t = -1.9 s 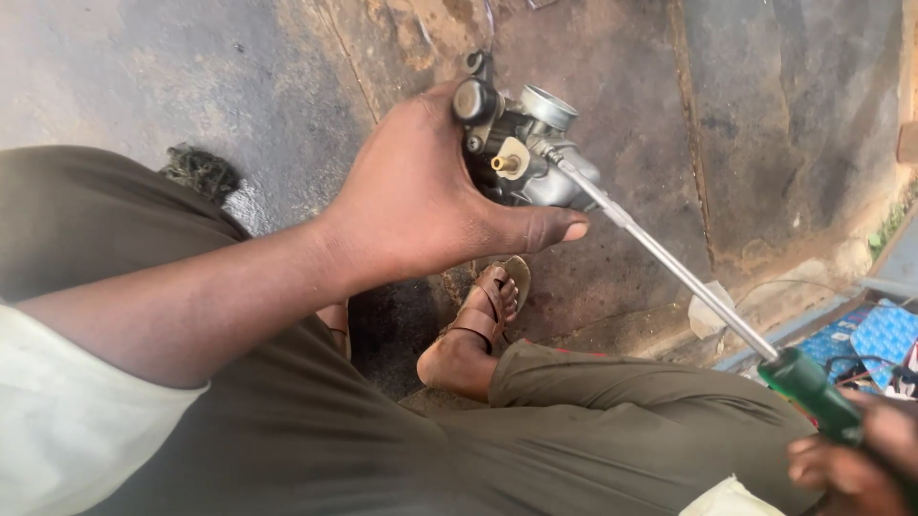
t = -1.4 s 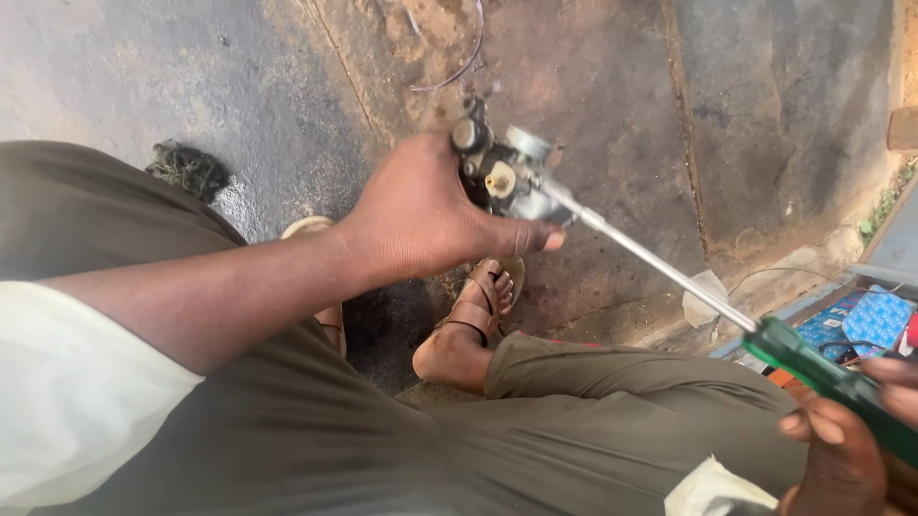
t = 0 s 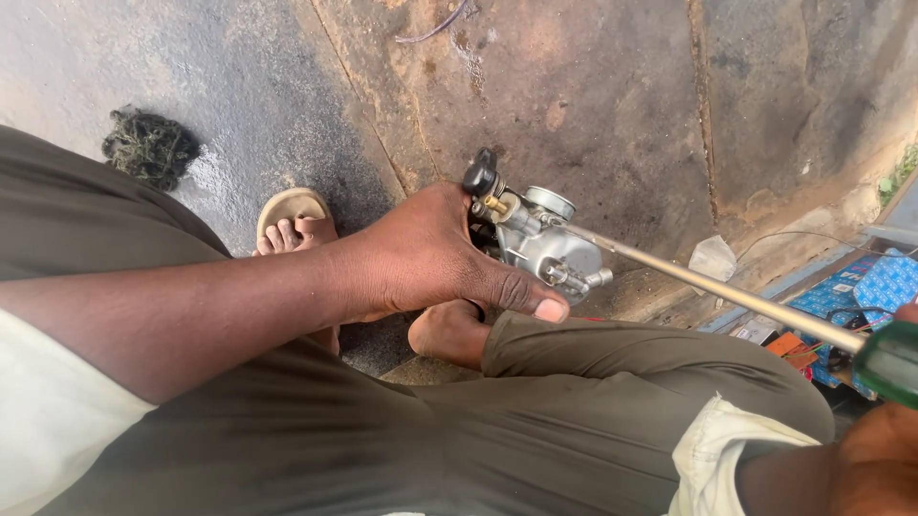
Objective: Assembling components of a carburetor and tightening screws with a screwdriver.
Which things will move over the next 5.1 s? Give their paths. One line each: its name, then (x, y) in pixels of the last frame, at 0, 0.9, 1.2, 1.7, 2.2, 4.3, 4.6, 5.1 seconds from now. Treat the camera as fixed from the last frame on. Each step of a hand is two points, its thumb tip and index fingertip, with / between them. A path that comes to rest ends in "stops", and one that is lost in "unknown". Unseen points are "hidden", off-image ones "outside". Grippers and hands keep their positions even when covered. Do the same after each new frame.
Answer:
silver metal carburetor: (539, 241) (525, 233) (519, 236) (514, 251) (522, 243) (497, 251) (502, 259) (496, 230)
long green-handled screwdriver: (789, 315) (785, 311) (767, 297) (782, 325) (786, 328) (640, 280) (662, 291) (758, 288)
left hand: (555, 312)/(525, 264) (532, 305)/(516, 256) (509, 166)/(517, 236) (523, 246)/(497, 253) (532, 227)/(512, 245) (473, 236)/(475, 238) (481, 245)/(481, 244) (467, 226)/(473, 222)
right hand: (536, 305)/(534, 287) (411, 306)/(396, 288) (308, 203)/(277, 173) (308, 233)/(291, 217) (293, 244)/(268, 228) (677, 312)/(682, 255) (725, 309)/(726, 249) (791, 317)/outside

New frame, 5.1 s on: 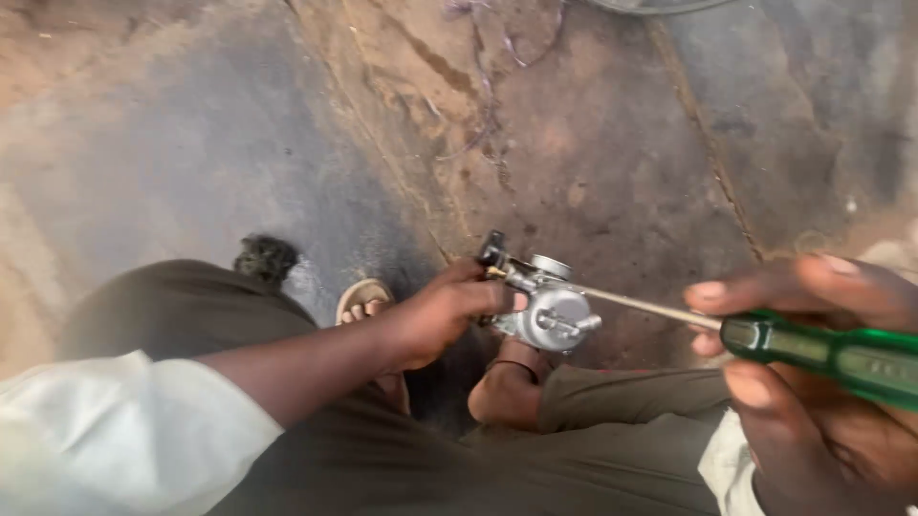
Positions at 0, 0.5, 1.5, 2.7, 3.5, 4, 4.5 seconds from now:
left hand: (513, 301)/(521, 297) (522, 298)/(522, 285) (528, 299)/(530, 292) (532, 301)/(541, 307) stops
right hand: (755, 349)/(831, 260) (703, 323)/(713, 256) (662, 320)/(677, 310) (694, 326)/(707, 318) (703, 329)/(713, 324) (674, 314)/(682, 303) (672, 307)/(678, 289)

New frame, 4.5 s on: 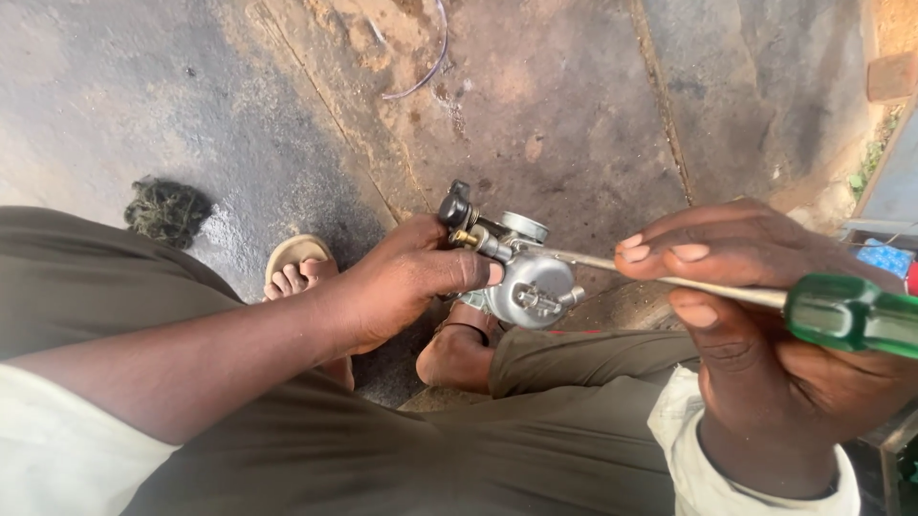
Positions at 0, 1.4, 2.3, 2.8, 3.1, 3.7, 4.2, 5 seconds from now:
long green-handled screwdriver: (746, 294) (735, 309) (738, 314) (738, 303) (735, 311) stops
left hand: (490, 268)/(493, 267) (497, 270)/(503, 277) (497, 270)/(497, 271) (502, 268)/(508, 272) (501, 272)/(505, 274) (504, 270)/(505, 275) (504, 269)/(507, 273) (506, 270)/(513, 271)
right hand: (675, 284)/(683, 262) (678, 296)/(695, 283) (670, 307)/(703, 293) (699, 302)/(723, 271) (696, 298)/(716, 280) (699, 307)/(724, 292) (700, 309)/(718, 280) (701, 299)/(709, 287)

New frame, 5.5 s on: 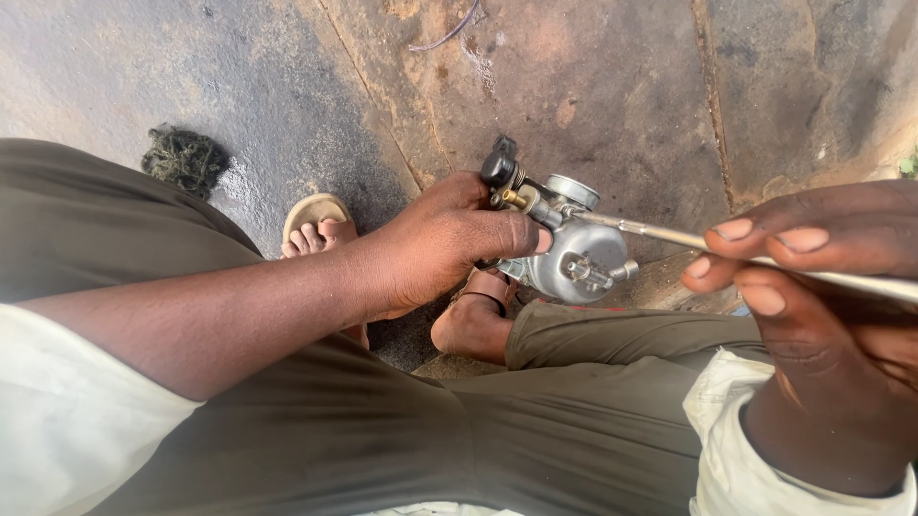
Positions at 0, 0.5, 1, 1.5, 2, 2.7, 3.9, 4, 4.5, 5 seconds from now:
right hand: (760, 280)/(777, 244) (769, 271)/(778, 258) (769, 266)/(774, 258) (759, 271)/(782, 259) (786, 272)/(809, 244) (788, 277)/(793, 254) (787, 268)/(782, 257) (795, 265)/(787, 247) (792, 274)/(786, 246) (779, 270)/(789, 246)

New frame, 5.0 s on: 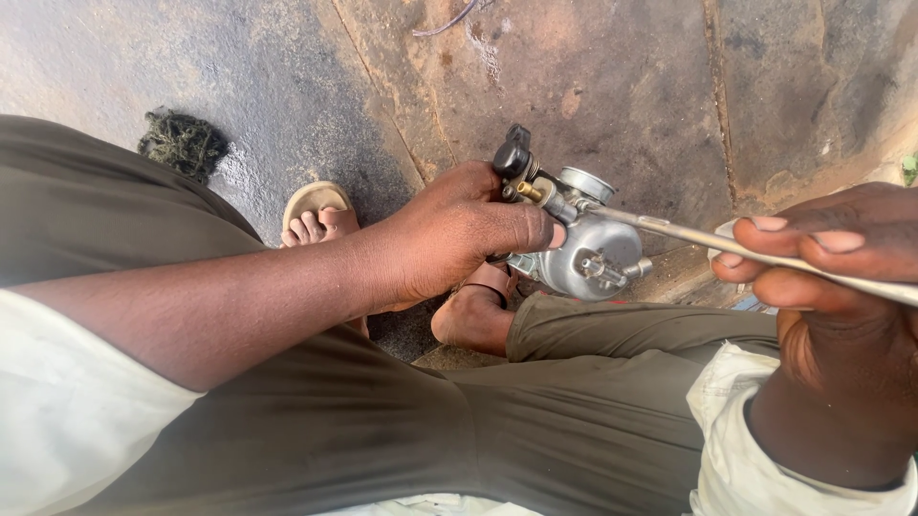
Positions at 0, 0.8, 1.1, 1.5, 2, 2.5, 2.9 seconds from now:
right hand: (797, 273)/(808, 249) (807, 273)/(822, 242) (806, 270)/(819, 253) (814, 272)/(835, 256) (819, 261)/(833, 239) (788, 289)/(809, 261) (810, 286)/(822, 254)

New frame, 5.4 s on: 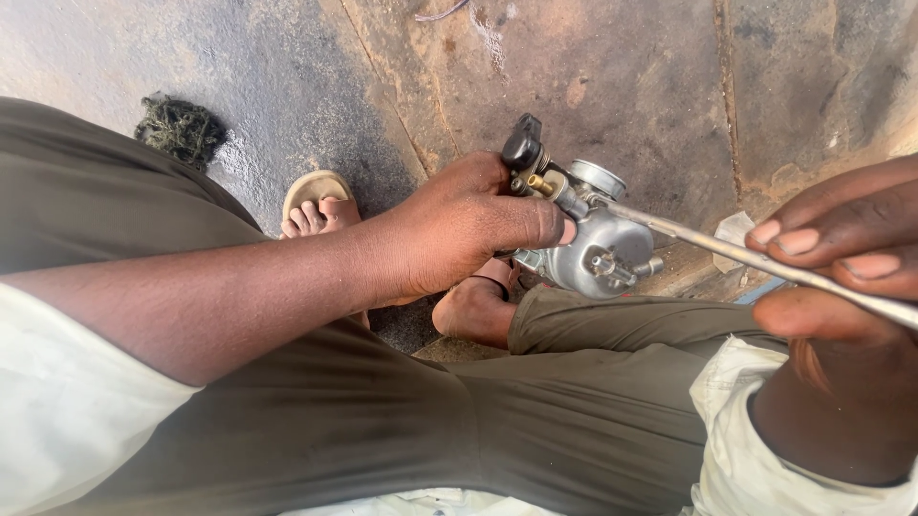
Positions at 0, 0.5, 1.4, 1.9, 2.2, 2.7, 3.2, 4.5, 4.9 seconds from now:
silver metal carburetor: (585, 226) (592, 165) (588, 174) (592, 177) (589, 180) (587, 183) (585, 182) (589, 182) (583, 172)
long green-handled screwdriver: (829, 287) (821, 282) (798, 271) (798, 277) (799, 279) (788, 273) (797, 282) (796, 235) (791, 233)
left hand: (567, 226)/(566, 221) (557, 158)/(573, 186) (564, 154)/(585, 183) (565, 162)/(587, 186) (566, 163)/(586, 191) (564, 171)/(578, 197) (564, 169)/(577, 199) (625, 197)/(601, 191) (629, 209)/(586, 192)

